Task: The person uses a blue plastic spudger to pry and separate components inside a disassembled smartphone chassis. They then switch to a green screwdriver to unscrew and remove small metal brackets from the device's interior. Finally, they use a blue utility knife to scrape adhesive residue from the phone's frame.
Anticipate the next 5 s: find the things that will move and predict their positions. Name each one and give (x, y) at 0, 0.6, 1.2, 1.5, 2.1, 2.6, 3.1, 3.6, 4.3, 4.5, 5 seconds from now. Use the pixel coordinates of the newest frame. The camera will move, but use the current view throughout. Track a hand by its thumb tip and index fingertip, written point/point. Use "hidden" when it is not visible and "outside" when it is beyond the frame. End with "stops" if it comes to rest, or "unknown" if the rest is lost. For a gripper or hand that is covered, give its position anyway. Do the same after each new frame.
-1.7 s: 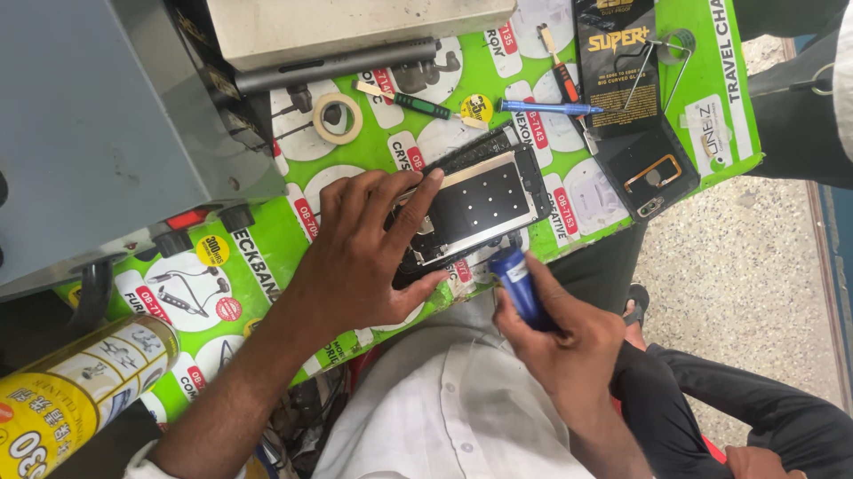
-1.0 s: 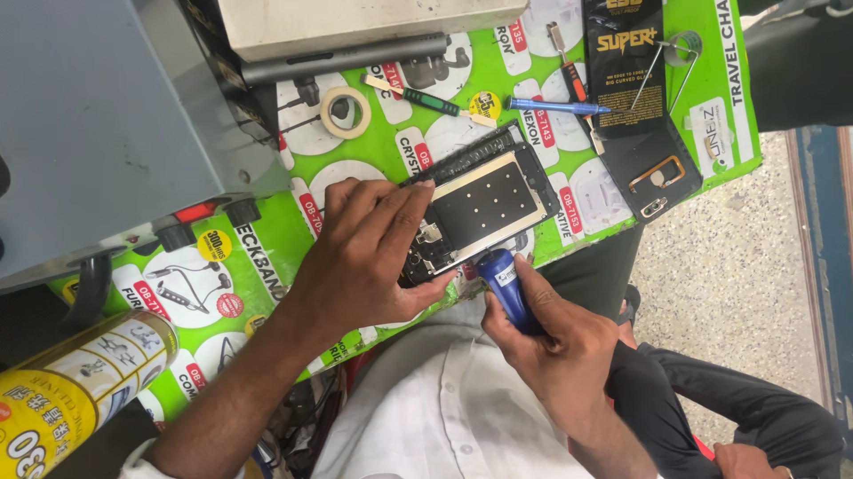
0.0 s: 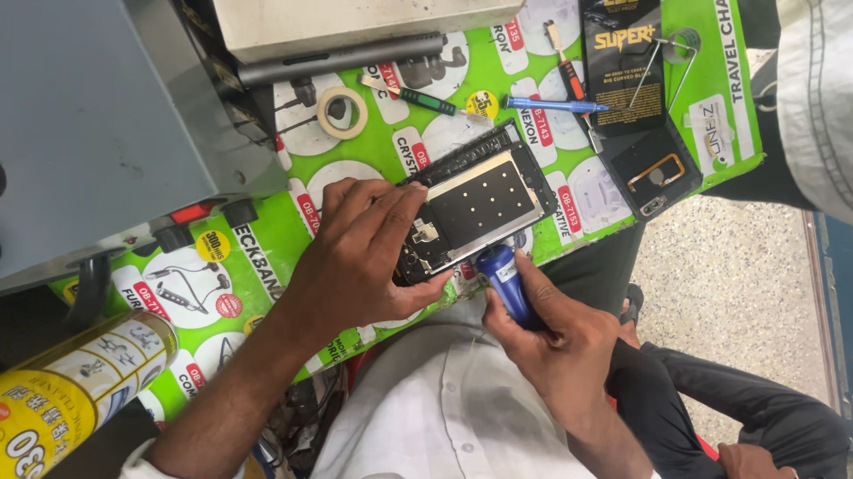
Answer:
blue-handled scraping tool: (508, 283) (515, 281) (526, 278) (542, 271) (541, 271) (527, 277) (552, 264) (556, 260) (557, 263) (565, 263) (556, 264)
right hand: (495, 296)/(524, 250) (501, 292)/(527, 245) (511, 288)/(541, 245) (526, 277)/(561, 238) (525, 277)/(557, 237) (512, 287)/(544, 243) (536, 270)/(572, 231) (539, 265)/(578, 226) (543, 271)/(579, 233) (549, 268)/(586, 230) (541, 273)/(580, 235)

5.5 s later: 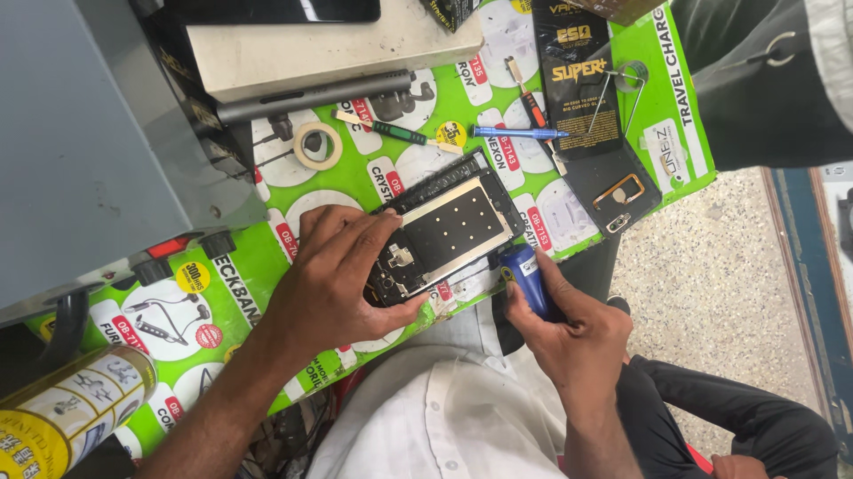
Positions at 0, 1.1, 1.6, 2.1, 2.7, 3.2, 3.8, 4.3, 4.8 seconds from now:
blue-handled scraping tool: (529, 281) (495, 293) (507, 290) (530, 275) (538, 268) (537, 272) (542, 284) stops
left hand: (416, 301)/(393, 217) (415, 300)/(392, 217) (415, 303)/(391, 216) (415, 303)/(393, 217) (413, 299)/(395, 214) (409, 303)/(395, 216) (399, 294)/(392, 203) (402, 297)/(381, 213) (400, 300)/(375, 225)
right hand: (516, 289)/(547, 249) (478, 303)/(505, 261) (493, 302)/(522, 258) (514, 282)/(546, 243) (525, 275)/(555, 236) (523, 279)/(554, 241) (526, 301)/(540, 252) stops

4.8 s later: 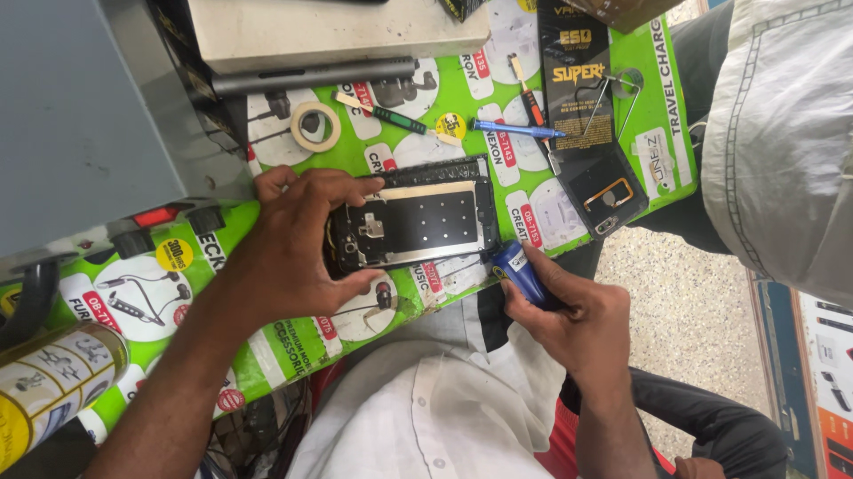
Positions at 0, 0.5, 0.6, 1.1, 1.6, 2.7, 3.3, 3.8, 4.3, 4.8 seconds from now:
black disassembled smartphone chassis: (411, 221) (404, 220) (402, 220) (402, 219) (400, 220) (393, 218) (391, 218) (389, 216) (384, 219) (384, 221)
blue-handled scraping tool: (522, 275) (521, 279) (528, 275) (525, 265) (522, 262) (520, 258) (523, 257) (512, 260) (513, 255) (511, 262)
left hand: (377, 285)/(357, 202) (363, 279)/(362, 192) (363, 281)/(369, 184) (366, 276)/(374, 186) (364, 280)/(372, 191) (355, 278)/(364, 192) (355, 277)/(356, 203) (350, 274)/(354, 192) stops
right hand: (508, 290)/(527, 246) (518, 307)/(513, 254) (524, 301)/(517, 250) (524, 293)/(512, 240) (521, 292)/(509, 235) (516, 282)/(510, 231) (520, 283)/(515, 231) (511, 282)/(501, 234) (513, 275)/(504, 227) (509, 282)/(499, 236)

